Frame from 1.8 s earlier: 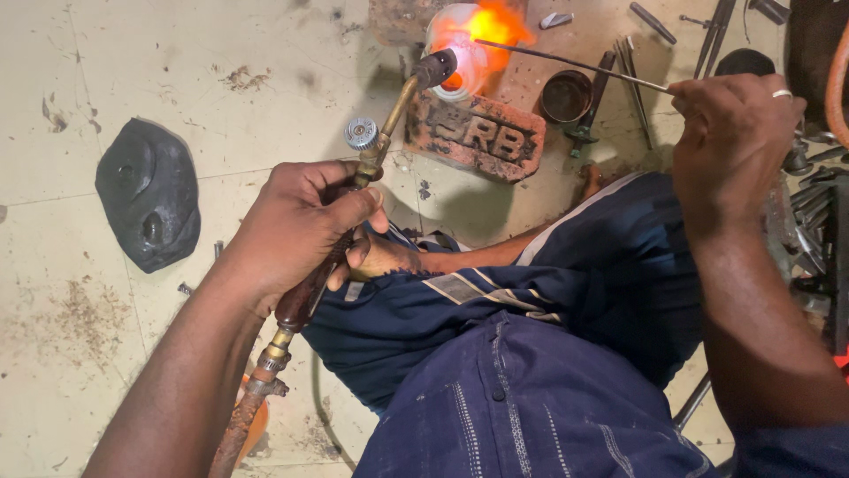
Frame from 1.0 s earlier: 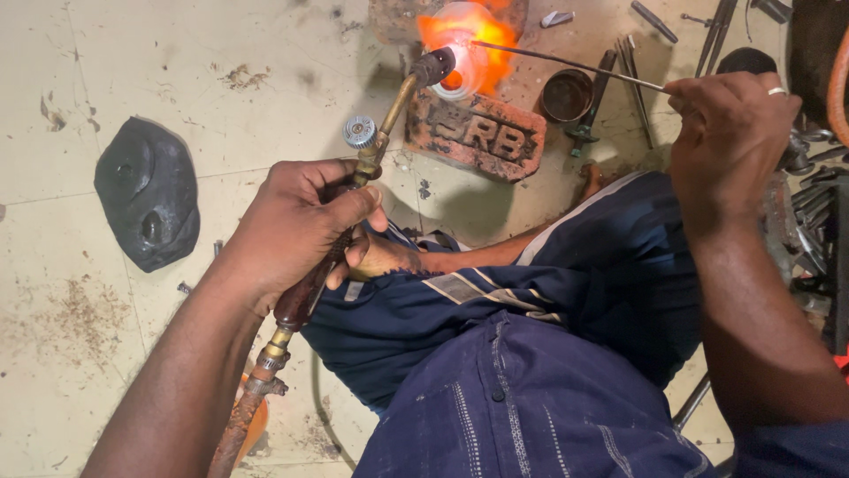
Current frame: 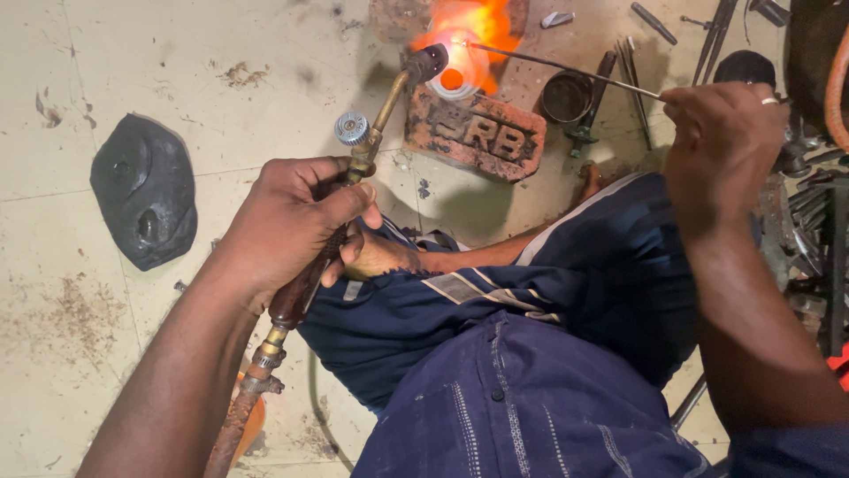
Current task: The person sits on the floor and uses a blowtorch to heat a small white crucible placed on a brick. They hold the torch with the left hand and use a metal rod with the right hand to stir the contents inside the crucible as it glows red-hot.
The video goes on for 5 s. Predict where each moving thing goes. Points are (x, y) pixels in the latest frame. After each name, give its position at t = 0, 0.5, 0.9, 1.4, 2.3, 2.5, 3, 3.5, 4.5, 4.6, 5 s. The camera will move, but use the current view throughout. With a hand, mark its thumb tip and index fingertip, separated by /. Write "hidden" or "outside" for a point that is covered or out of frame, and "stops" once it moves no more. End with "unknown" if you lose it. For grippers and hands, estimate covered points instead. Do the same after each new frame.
brass blowtorch: (359, 165) (359, 166) (363, 166) (367, 166) (369, 167) (367, 168) (366, 168) (370, 171) (359, 157) (361, 159) (414, 224)
thin metal rod: (580, 73) (576, 73) (582, 82) (582, 82) (580, 82) (579, 85) (579, 92) (580, 96) (584, 105) (588, 99) (593, 122)
left hand: (368, 194)/(369, 217) (369, 195)/(373, 207) (372, 195)/(377, 212) (375, 196)/(380, 207) (377, 194)/(381, 209) (377, 196)/(384, 204) (374, 197)/(381, 207) (380, 198)/(385, 209) (368, 188)/(381, 194) (370, 192)/(378, 211) (426, 248)/(432, 256)
right hand: (686, 92)/(672, 103) (677, 95)/(666, 107) (672, 113)/(694, 108) (671, 116)/(694, 113) (670, 112)/(673, 115) (670, 115)/(681, 118) (663, 116)/(682, 123) (670, 126)/(662, 130) (679, 155)/(662, 146) (679, 159)/(666, 147) (654, 173)/(650, 163)

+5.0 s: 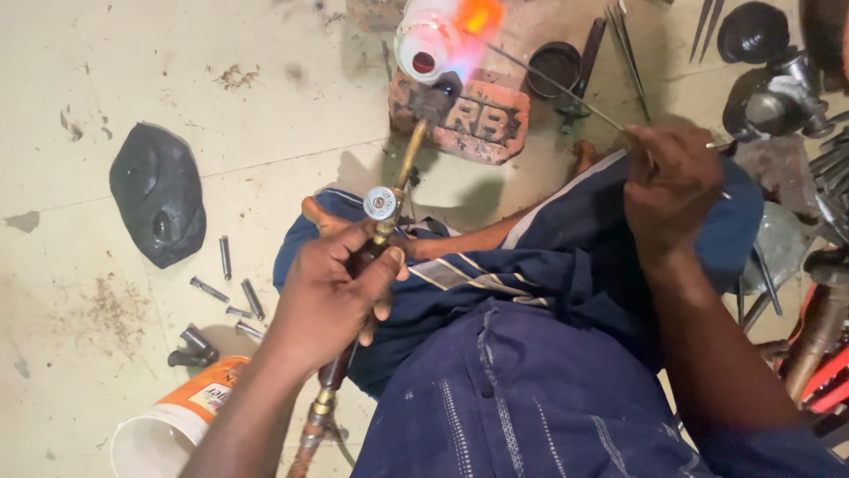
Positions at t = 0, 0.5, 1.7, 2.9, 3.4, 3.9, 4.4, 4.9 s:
thin metal rod: (573, 97) (548, 103) (543, 106) (545, 107) (545, 107) (546, 111) stops
right hand: (640, 146)/(635, 137) (621, 150)/(616, 143) (614, 151)/(614, 148) (615, 155)/(615, 149) (612, 151)/(613, 149) (611, 152)/(614, 151) (614, 155)/(615, 153) (618, 158)/(615, 155)

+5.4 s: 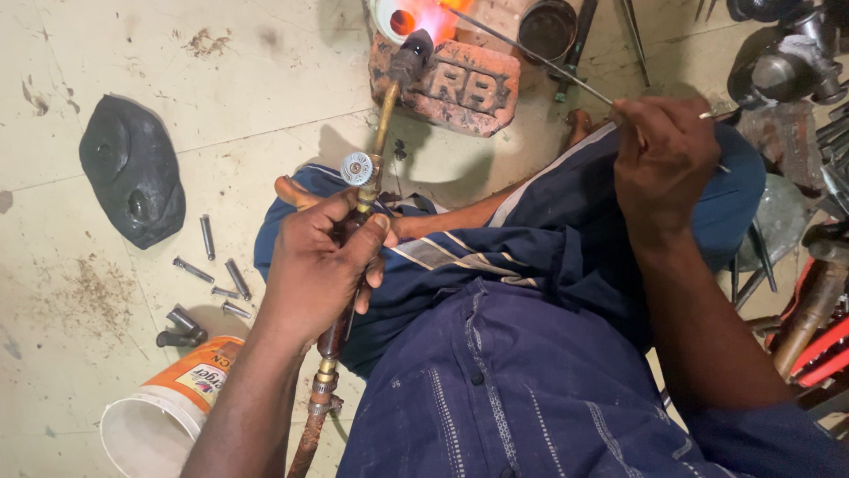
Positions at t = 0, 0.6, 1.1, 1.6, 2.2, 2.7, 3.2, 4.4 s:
brass blowtorch: (367, 194) (367, 195) (305, 170) (374, 213) (374, 211) (374, 202) stops
left hand: (383, 216)/(389, 237) (382, 218)/(387, 240) (324, 193)/(337, 181) (389, 235)/(400, 236) (389, 232)/(401, 235) (389, 225)/(398, 231) stops

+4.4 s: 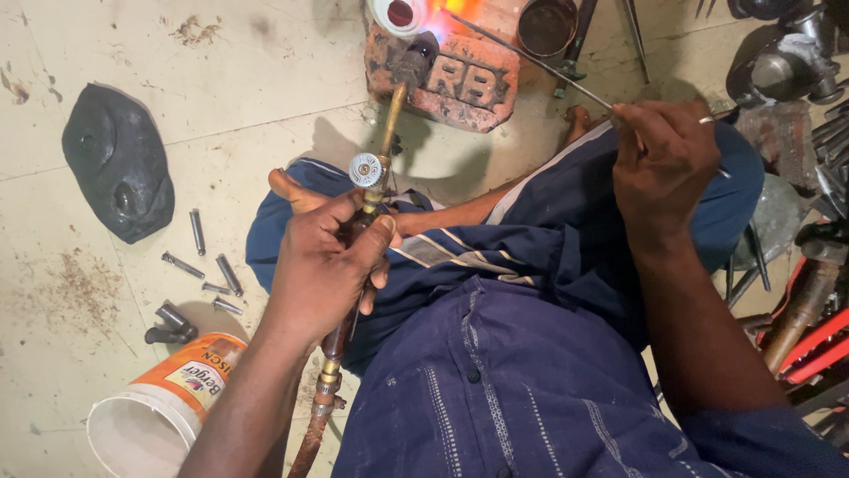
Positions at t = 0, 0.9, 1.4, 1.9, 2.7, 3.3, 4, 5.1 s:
brass blowtorch: (373, 197) (370, 197) (216, 195) (266, 225) (294, 226) (242, 235) (246, 224) (246, 221)
thin metal rod: (549, 69) (552, 67) (546, 135) (507, 136) (509, 147) stops
white crucible: (405, 9) (405, 9) (405, 9) (405, 9) (405, 9) (405, 9) (405, 9) outside
metal tweezers: (634, 32) (634, 32) (634, 32) (634, 32) (634, 32) outside (426, 60) outside
left hand: (387, 219)/(396, 232) (386, 219)/(394, 237) (246, 218)/(245, 173) (288, 244)/(301, 226) (317, 251)/(318, 228) (259, 242)/(253, 223) (263, 231)/(259, 212) (262, 231)/(259, 210)
right hand: (622, 119)/(623, 115) (621, 117)/(624, 113) (595, 172)/(593, 163) (515, 210)/(510, 176) (291, 252)/(256, 205) outside (463, 98)/(455, 94) (431, 28)/(433, 22)

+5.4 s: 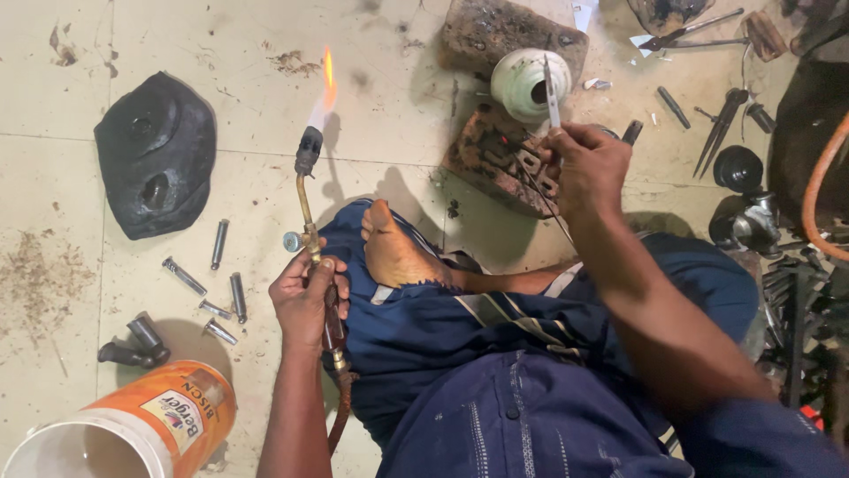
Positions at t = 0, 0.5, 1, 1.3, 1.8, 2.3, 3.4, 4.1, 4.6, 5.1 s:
brass blowtorch: (313, 247) (312, 246) (314, 243) (312, 242) (311, 242) (304, 242) (439, 184) (463, 182) (460, 179) (456, 179)
white crucible: (531, 85) (557, 79) (534, 82) (527, 91) (530, 96) (531, 98) (526, 108) (523, 106) (529, 107) (540, 104)
metal tweezers: (550, 96) (567, 113) (525, 136) (528, 125) (532, 120) (544, 122) (575, 153) (579, 148) (582, 154) (600, 148)
left hand: (330, 259)/(327, 240) (330, 257)/(325, 238) (332, 255)/(327, 236) (329, 255)/(325, 235) (328, 254)/(322, 235) (323, 254)/(319, 237) (447, 204)/(450, 215) (467, 200)/(467, 209) (465, 194)/(466, 210) (461, 196)/(461, 205)
right hand: (553, 131)/(550, 128) (581, 133)/(579, 127) (541, 160)/(536, 152) (548, 149)/(545, 147) (560, 153)/(554, 145) (560, 143)/(564, 142) (570, 166)/(570, 159) (573, 168)/(569, 163) (573, 176)/(571, 169) (588, 176)/(584, 163)

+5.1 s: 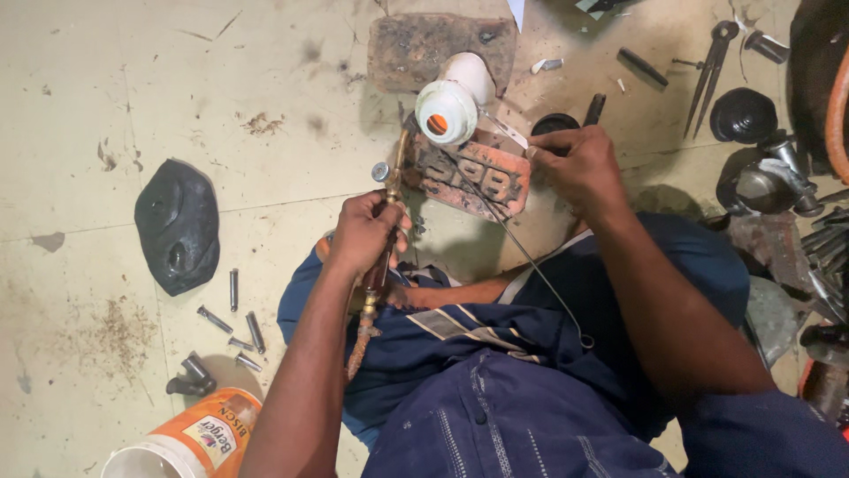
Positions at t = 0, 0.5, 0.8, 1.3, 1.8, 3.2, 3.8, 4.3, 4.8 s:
brass blowtorch: (393, 191) (391, 195) (348, 201) (377, 195) (392, 202) (268, 276) (263, 271) (271, 270) (285, 273)
white crucible: (452, 101) (455, 105) (458, 106) (452, 102) (453, 106) (384, 128) stops
metal tweezers: (508, 131) (512, 135) (515, 134) (507, 135) (505, 133) (565, 111) (604, 124) (609, 123) (609, 111)
left hand: (400, 206)/(404, 214) (395, 211)/(394, 227) (354, 215)/(364, 230) (386, 212)/(390, 227) (400, 213)/(401, 231) (272, 292)/(279, 272) (265, 290)/(272, 261) (274, 287)/(281, 260) (288, 287)/(295, 267)
right hand: (537, 155)/(535, 141) (538, 156)/(536, 144) (540, 154)/(537, 142) (529, 154)/(532, 141) (528, 150)/(533, 137) (596, 140)/(596, 129) (632, 149)/(635, 135) (639, 153)/(644, 138) (635, 146)/(644, 133)

